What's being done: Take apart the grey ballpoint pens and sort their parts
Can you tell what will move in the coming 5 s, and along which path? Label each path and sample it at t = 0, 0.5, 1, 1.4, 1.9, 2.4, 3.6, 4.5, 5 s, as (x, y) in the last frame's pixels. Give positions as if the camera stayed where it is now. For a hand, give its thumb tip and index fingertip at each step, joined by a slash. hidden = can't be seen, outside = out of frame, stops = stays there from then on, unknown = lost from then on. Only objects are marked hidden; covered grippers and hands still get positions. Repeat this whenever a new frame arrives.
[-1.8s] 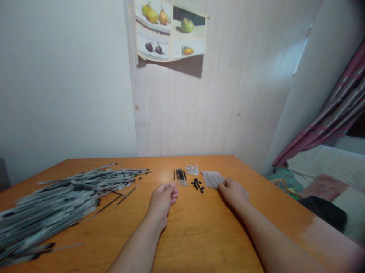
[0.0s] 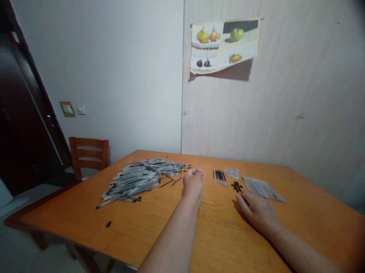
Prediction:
grey translucent pen barrel: hidden hidden hidden hidden hidden (172, 164) (218, 180) stops
left hand: (201, 171)/(202, 172) (156, 172)/(158, 171) (136, 176)/(139, 173) (136, 176)/(140, 173) (140, 174)/(143, 173) (174, 156)/(173, 156) (214, 174)/(213, 174) (227, 178)/(225, 182) (227, 177)/(225, 181)
right hand: (237, 198)/(245, 207) (236, 199)/(243, 208) (235, 200)/(243, 207) (235, 200)/(242, 208) (235, 200)/(242, 208) (235, 199)/(241, 208) (234, 190)/(235, 201) (235, 192)/(237, 195) (242, 186)/(235, 196)

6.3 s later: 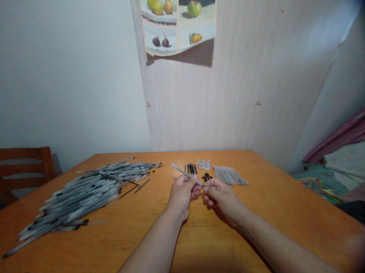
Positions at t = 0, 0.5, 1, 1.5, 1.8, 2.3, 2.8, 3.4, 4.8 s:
grey translucent pen barrel: (188, 175) (188, 176) (187, 177) (186, 177) (184, 177) (180, 178) (175, 178) (175, 179) (178, 177)
small black pen tip: (205, 187) (204, 188) (204, 188) (202, 188) (204, 187) (204, 187) (212, 183) (210, 186) (201, 186)
left hand: (198, 175)/(195, 181) (197, 175)/(195, 181) (196, 175)/(194, 182) (196, 175)/(193, 182) (193, 176)/(191, 182) (186, 174)/(186, 181) (181, 174)/(181, 180) (182, 174)/(182, 180) (184, 175)/(184, 180)
right hand: (204, 188)/(207, 189) (206, 182)/(202, 195) (201, 190)/(206, 190) (203, 186)/(204, 194) (203, 189)/(206, 192) (204, 189)/(207, 192) (215, 186)/(215, 187) (212, 188)/(212, 187) (213, 183)/(211, 186)

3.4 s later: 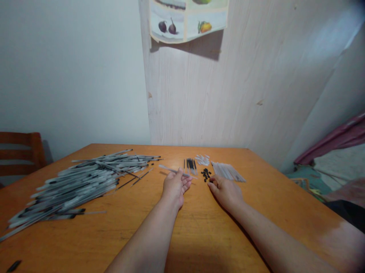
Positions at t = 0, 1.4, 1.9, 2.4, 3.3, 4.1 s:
grey translucent pen barrel: (175, 172) (178, 171) (185, 171) (174, 170) (163, 169) (164, 170)
small black pen tip: (208, 180) (200, 181) (200, 181) (200, 181) (200, 181) hidden
thin black ink refill: hidden hidden (200, 182) (196, 176) (201, 165) (193, 165)
left hand: (182, 168)/(181, 174) (184, 169)/(184, 174) (192, 171)/(193, 175) (181, 166)/(182, 171) (170, 163)/(172, 170) (171, 163)/(173, 170)
right hand: (211, 183)/(210, 182) (212, 178)/(209, 181) (203, 187)/(203, 190) (211, 182)/(209, 188) (208, 170)/(211, 176) (197, 165)/(200, 168)

